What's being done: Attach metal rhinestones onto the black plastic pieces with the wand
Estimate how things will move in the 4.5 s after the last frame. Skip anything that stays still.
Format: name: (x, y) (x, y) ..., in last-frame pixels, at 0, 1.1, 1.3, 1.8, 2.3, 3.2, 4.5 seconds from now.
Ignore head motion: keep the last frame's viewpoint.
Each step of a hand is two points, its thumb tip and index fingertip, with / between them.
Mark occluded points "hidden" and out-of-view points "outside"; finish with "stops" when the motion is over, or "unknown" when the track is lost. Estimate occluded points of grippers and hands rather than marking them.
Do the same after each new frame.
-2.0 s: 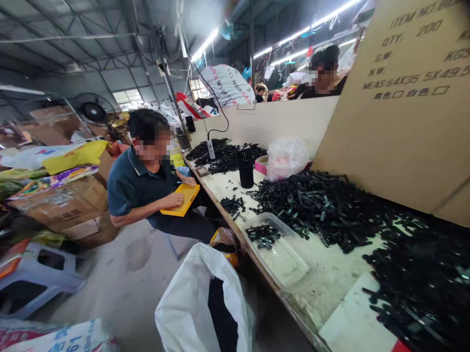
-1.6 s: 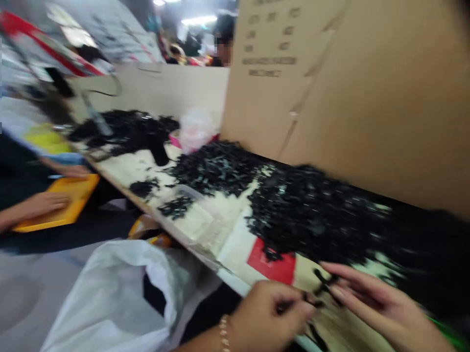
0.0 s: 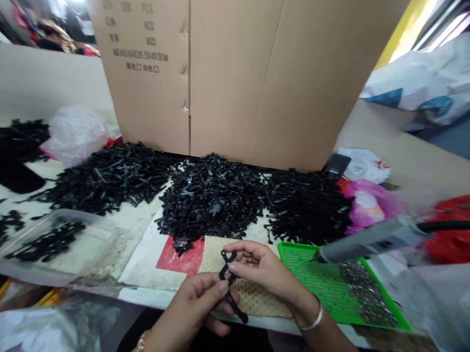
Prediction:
black plastic cross-shaped piece: (228, 277) (228, 277) (226, 271) (218, 271) (241, 262) (271, 268) (271, 265)
grey corded wand tool: (371, 242) (371, 242) (371, 242) (371, 242) (371, 242) (364, 262) (389, 260)
left hand: (234, 282)/(237, 294) (235, 283)/(237, 295) (225, 276)/(216, 270) (220, 271)/(218, 271) (247, 258)/(239, 260) (284, 267)/(269, 264) (281, 264)/(268, 264)
right hand: (228, 267)/(223, 251) (229, 266)/(224, 250) (230, 266)/(230, 255) (224, 276)/(224, 268) (314, 261)/(362, 253) (316, 251)/(312, 247) (336, 246)/(330, 242)

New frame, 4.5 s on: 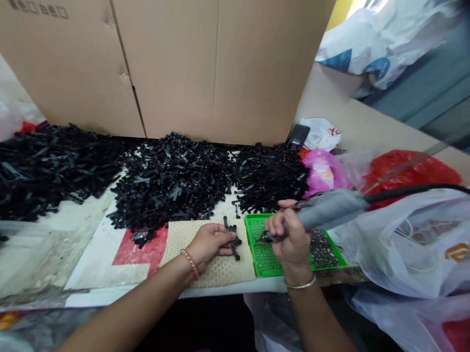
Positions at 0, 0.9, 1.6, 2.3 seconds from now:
grey corded wand tool: (319, 214) (276, 194) stops
right hand: (284, 210)/(281, 207) (253, 190)/(251, 189) (252, 191)/(250, 190) (249, 194)/(248, 191)

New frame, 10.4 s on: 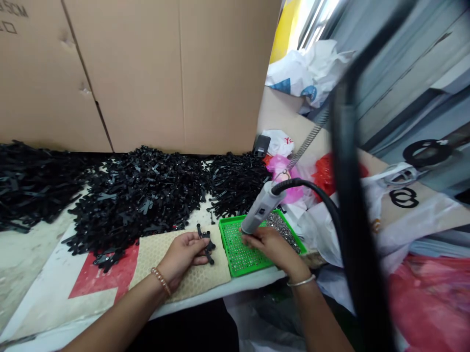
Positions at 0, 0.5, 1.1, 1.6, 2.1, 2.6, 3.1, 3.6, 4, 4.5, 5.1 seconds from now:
right hand: (242, 236)/(242, 244) (244, 243)/(232, 237) (237, 237)/(232, 234) (242, 240)/(237, 234) (237, 234)/(237, 234) (241, 234)/(237, 234) (238, 237)/(236, 239) stops

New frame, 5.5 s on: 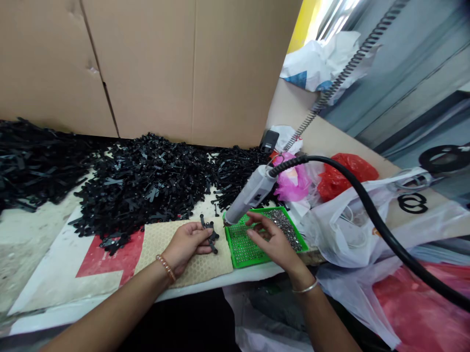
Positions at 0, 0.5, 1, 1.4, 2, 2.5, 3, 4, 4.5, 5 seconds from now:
grey corded wand tool: (250, 195) (269, 198) (270, 212) (271, 218) (260, 212) (257, 213) (257, 212) (281, 211) (254, 201) (251, 201)
right hand: (246, 229)/(243, 214) (244, 206)/(245, 189) (251, 209)/(247, 209) (248, 216)/(245, 215) (240, 215)/(238, 213) (237, 215)/(235, 213) (236, 216)/(234, 214) (256, 208)/(251, 208) (233, 201)/(230, 200) (230, 202)/(227, 201)

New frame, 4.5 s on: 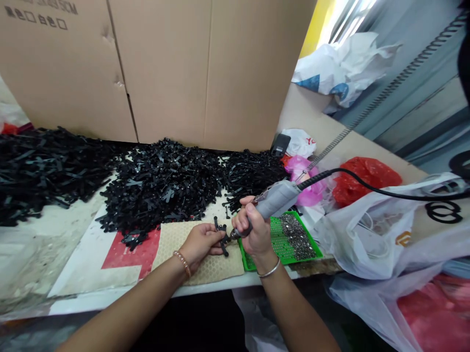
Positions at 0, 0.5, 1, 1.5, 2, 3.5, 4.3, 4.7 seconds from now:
grey corded wand tool: (268, 205) (265, 206) (264, 207) (252, 205) (278, 212) (276, 221) (273, 223) (284, 223)
right hand: (248, 204)/(244, 204) (244, 205)/(242, 204) (242, 207)/(239, 206) (228, 214)/(225, 214) (259, 209)/(257, 208) (254, 222)/(252, 220) (251, 223)/(252, 224) (263, 220)/(260, 217)

